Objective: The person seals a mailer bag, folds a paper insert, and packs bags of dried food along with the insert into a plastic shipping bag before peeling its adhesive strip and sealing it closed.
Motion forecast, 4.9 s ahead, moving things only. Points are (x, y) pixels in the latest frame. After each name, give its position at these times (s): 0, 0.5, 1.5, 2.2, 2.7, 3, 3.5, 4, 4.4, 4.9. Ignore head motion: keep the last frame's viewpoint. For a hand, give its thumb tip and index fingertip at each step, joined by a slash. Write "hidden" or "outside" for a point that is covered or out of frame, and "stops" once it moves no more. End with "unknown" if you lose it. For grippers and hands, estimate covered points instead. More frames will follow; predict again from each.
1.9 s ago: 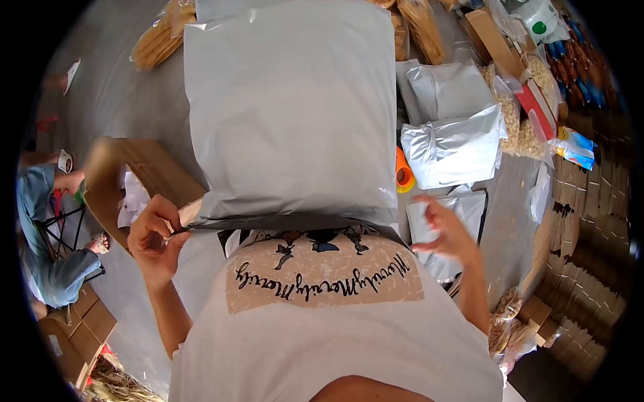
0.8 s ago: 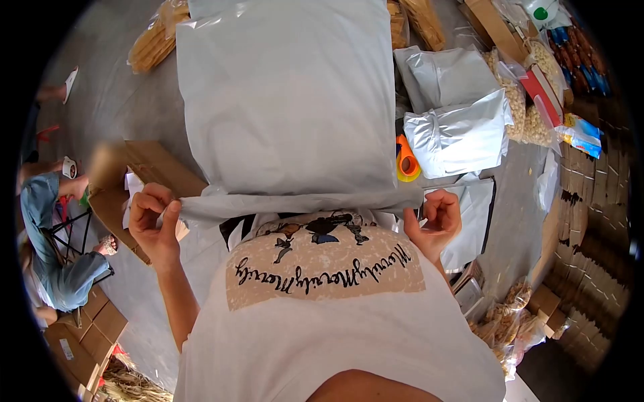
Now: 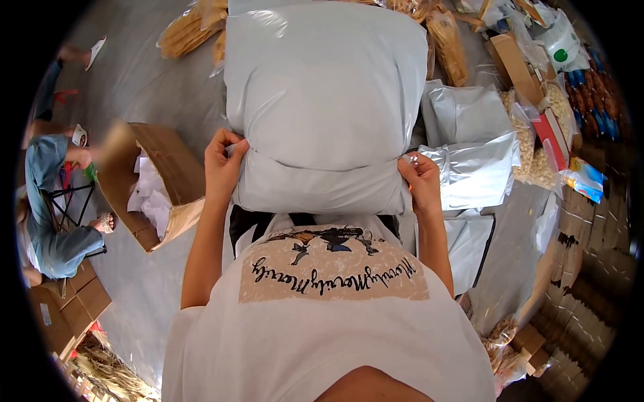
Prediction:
large filled grey mailer bag: (324, 109) (325, 111) (449, 116) (499, 182) (488, 238) stops
wrinkled filled grey mailer bag: (470, 173) (470, 173) (470, 173) (470, 173) (447, 188) (461, 204) (482, 191) stops
left hand: (246, 144)/(237, 148) (247, 143)/(235, 119) (450, 115)/(423, 80) (352, 72)/(335, 39) (369, 104)/(368, 72) (326, 101)/(329, 78) (347, 105)/(348, 76) (327, 52)/(330, 58) (261, 75)/(265, 73) (128, 190)/(125, 175)
right hand: (398, 160)/(402, 162) (392, 159)/(386, 154) (449, 196)/(433, 174) (487, 217)/(489, 220) (439, 181)/(448, 165) (470, 192)/(473, 186) (444, 120)/(435, 122) (333, 0)/(321, 17) (299, 67)/(288, 76) (308, 124)/(313, 125)

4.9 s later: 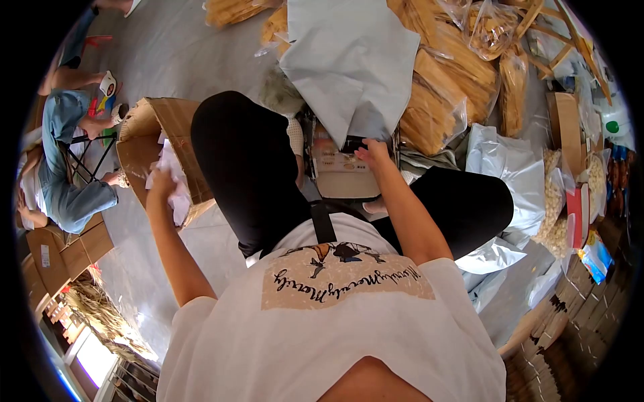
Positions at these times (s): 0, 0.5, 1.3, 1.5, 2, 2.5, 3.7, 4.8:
empty grey mailer bags: (349, 60) (349, 60) (353, 35) (350, 34) (345, 38) (345, 28) (346, 37) (346, 37)
clear bag of dried tofu strips: (435, 114) (435, 114) (435, 114) (431, 112) (434, 99) (447, 91) (424, 67) (424, 67)
yellow printed product label: (339, 161) (339, 161) (339, 161) (339, 161) (339, 161) (339, 161) (351, 160) (371, 140)
left hand: (160, 165)/(158, 150) (133, 167)/(130, 149) (326, 95)/(341, 69) (323, 126)/(323, 123) (309, 101)/(303, 100) (317, 52)/(296, 36) (338, 139)/(342, 113) (367, 101)/(365, 99)
right hand: (361, 140)/(365, 140) (367, 142)/(381, 139) (433, 111)/(448, 112) (433, 127)/(448, 142) (454, 108)/(451, 109) (488, 90)/(478, 89) (357, 163)/(371, 160) (399, 148)/(402, 147)

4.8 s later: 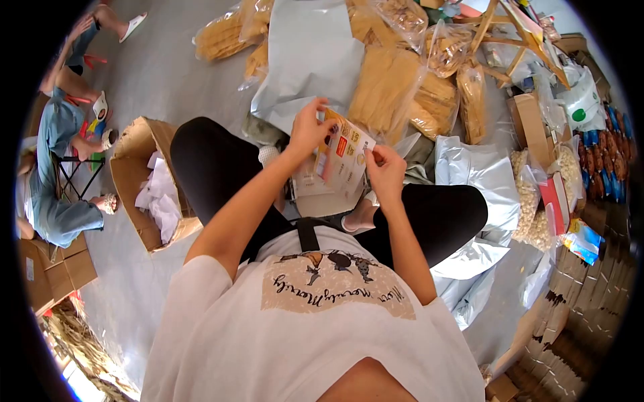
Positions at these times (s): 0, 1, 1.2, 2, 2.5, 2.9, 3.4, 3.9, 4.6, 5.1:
yellow printed product label: (342, 151) (342, 141) (343, 160) (348, 157) (348, 138) (334, 171) (346, 108) (395, 94) (386, 92) (387, 87)
white label backing sheet: hidden hidden hidden hidden (359, 135) (359, 111) (358, 91) (358, 77) (332, 90) (321, 111)
left hand: (337, 117)/(335, 116) (346, 139)/(346, 142) (350, 138)/(351, 142) (353, 139)/(354, 141) (341, 136)/(343, 139) (337, 137)/(337, 134) (342, 99)/(352, 86) (334, 60)/(332, 68) (311, 95)/(312, 97) (295, 123)/(290, 120)
right hand: (367, 154)/(369, 154) (354, 143)/(357, 142) (356, 140)/(362, 142) (360, 140)/(364, 142) (372, 143)/(369, 144) (344, 151)/(340, 135) (374, 94)/(377, 96) (406, 114)/(405, 120) (390, 99)/(405, 102) (358, 96)/(372, 81)

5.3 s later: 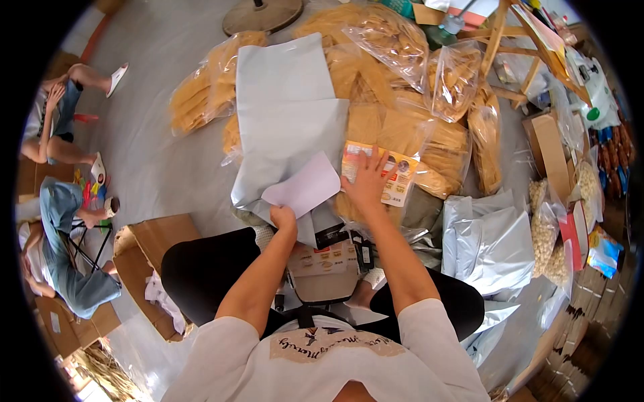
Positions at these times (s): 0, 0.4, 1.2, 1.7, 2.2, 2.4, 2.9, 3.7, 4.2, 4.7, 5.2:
empty grey mailer bags: (287, 123) (287, 123) (265, 134) (260, 173) (244, 176) stops
clear bag of dried tofu strips: hidden (355, 78) (355, 78) (310, 98) (364, 139) (385, 169) (381, 212) stops
white label backing sheet: (304, 187) (287, 165) (270, 208) (282, 229) (285, 230) (289, 235) (297, 278) (290, 285) (296, 303) (304, 323) (306, 324)
yellow printed product label: (322, 259) (322, 259) (322, 259) (322, 259) (322, 259) (322, 259) (328, 257) (325, 268) (328, 298) (332, 324) hidden
left hand: (281, 205)/(278, 200) (263, 142)/(261, 134) (248, 173)/(241, 176) (249, 217)/(245, 221) (250, 199)/(247, 197) (252, 199)/(251, 201) (294, 239)/(287, 232) (317, 247)/(319, 236) (334, 271)/(336, 260) (335, 285)/(331, 280) (325, 280)/(324, 278)
right hand: (346, 178)/(365, 151) (361, 183)/(381, 153) (338, 122)/(346, 119) (316, 112)/(321, 112) (431, 137)/(423, 132) (425, 188)/(426, 184) (329, 262)/(338, 251) (348, 263)/(349, 259) (346, 271)/(350, 267) (341, 289)/(341, 281) (336, 291)/(336, 280)

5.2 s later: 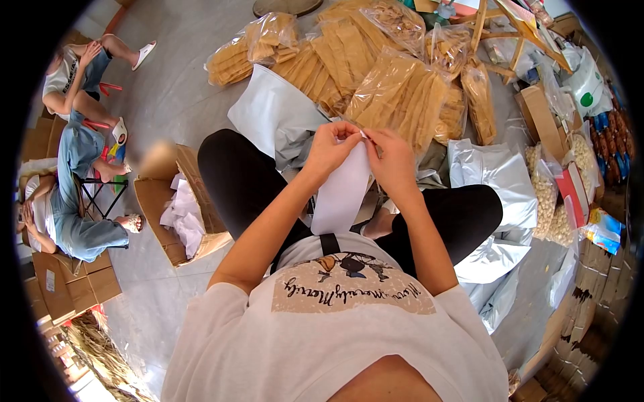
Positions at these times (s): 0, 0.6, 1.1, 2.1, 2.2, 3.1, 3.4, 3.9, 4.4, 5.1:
white label backing sheet: (340, 191) (340, 192) (340, 192) (339, 194) (339, 194) (339, 192) (339, 194) (341, 194) (331, 189) (322, 187)
left hand: (360, 136)/(358, 138) (357, 138)/(358, 140) (357, 138)/(358, 138) (357, 139)/(357, 139) (359, 140)/(358, 139) (363, 137)/(362, 136) (361, 137)/(361, 137) (359, 140)/(359, 142) (346, 140)/(346, 140) (357, 147)/(363, 138)
right hand: (370, 141)/(369, 132) (367, 138)/(368, 136) (367, 137)/(368, 138) (365, 139)/(370, 140) (366, 139)/(371, 140) (371, 136)/(374, 137) (372, 139)/(373, 139) (369, 140)/(371, 139) (394, 135)/(392, 123) (373, 144)/(372, 139)

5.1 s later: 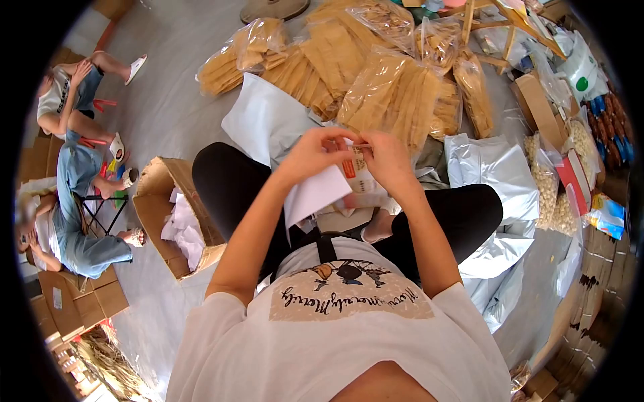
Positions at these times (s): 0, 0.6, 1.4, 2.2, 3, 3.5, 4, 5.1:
clear bag of dried tofu strips: (337, 54) (337, 54) (337, 54) (337, 54) (337, 54) (333, 54) (309, 39) (414, 109)
white label backing sheet: (315, 196) (328, 160) (326, 140) (320, 167) (321, 168) (327, 165) (330, 140) (337, 202)
yellow printed product label: (357, 176) (374, 158) (399, 106) (396, 100) (400, 97) (400, 97) (400, 97) hidden
white label backing sheet: (356, 132) (361, 126) (353, 97) (348, 117) (324, 153) (342, 166) (340, 144) (355, 191)
left hand: (348, 153)/(353, 144) (362, 125)/(361, 125) (333, 99)/(327, 103) (329, 130)/(325, 136) (301, 138)/(302, 135) (321, 124)/(326, 130) (307, 98)/(311, 106) (351, 148)/(350, 147)
right hand: (365, 149)/(363, 143) (382, 121)/(385, 123) (419, 115)/(422, 123) (410, 103)/(428, 100) (347, 90)/(347, 82) (344, 82)/(348, 85) (339, 56)/(338, 57) (402, 148)/(397, 150)

